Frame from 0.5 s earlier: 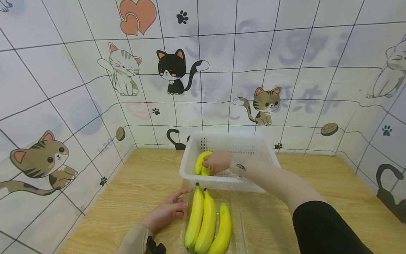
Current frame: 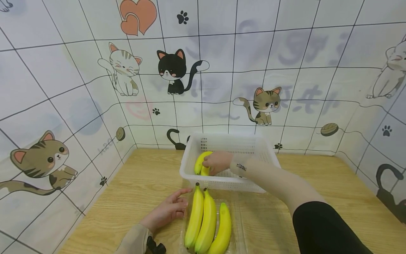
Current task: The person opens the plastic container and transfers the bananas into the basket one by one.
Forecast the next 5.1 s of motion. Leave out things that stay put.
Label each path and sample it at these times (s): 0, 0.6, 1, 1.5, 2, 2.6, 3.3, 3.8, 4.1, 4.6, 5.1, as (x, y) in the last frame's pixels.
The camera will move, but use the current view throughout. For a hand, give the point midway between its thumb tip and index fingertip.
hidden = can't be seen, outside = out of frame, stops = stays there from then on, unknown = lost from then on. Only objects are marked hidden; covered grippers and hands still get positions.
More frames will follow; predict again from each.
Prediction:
right hand: (211, 174) (212, 165) (213, 153) (212, 173) (213, 206) (213, 227) (213, 231) (211, 230) (211, 230) (213, 228) (212, 225)

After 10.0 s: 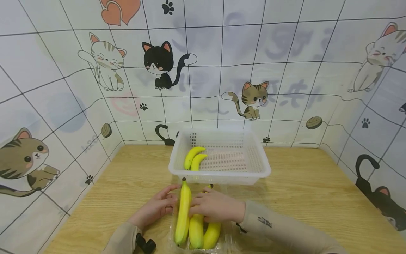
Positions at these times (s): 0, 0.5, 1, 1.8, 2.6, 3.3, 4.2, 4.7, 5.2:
yellow banana: (197, 219) (195, 217) (191, 212) stops
right hand: (199, 217) (199, 212) (196, 208) (191, 212) (191, 212) (192, 211) (192, 209) (191, 211) (192, 207)

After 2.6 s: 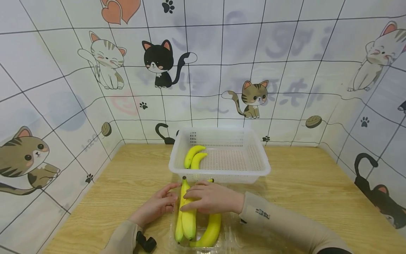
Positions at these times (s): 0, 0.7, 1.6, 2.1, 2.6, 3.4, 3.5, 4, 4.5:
yellow banana: (190, 211) (189, 209) (190, 210) (189, 211) (190, 209) (192, 198) (192, 196) (195, 188) (197, 182)
right hand: (192, 210) (193, 209) (192, 207) (191, 209) (192, 206) (194, 194) (195, 191) (197, 184) (200, 180)

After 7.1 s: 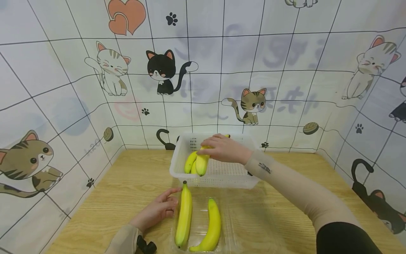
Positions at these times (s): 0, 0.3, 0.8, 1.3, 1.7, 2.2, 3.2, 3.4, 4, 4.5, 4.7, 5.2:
yellow banana: (203, 158) (202, 155) (201, 154) (201, 154) (202, 155) (203, 159) (205, 164) stops
right hand: (206, 155) (205, 153) (204, 153) (204, 152) (205, 154) (206, 158) (207, 164) (207, 165) (206, 167) (208, 164) (210, 164) (215, 172)

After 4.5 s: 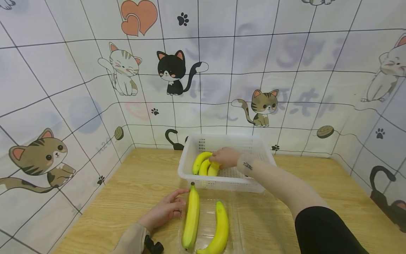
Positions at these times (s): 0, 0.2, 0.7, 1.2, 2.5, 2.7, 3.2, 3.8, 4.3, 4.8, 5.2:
right hand: (217, 166) (218, 165) (223, 174) (223, 174) (219, 165) (217, 170) (205, 194) (195, 219) stops

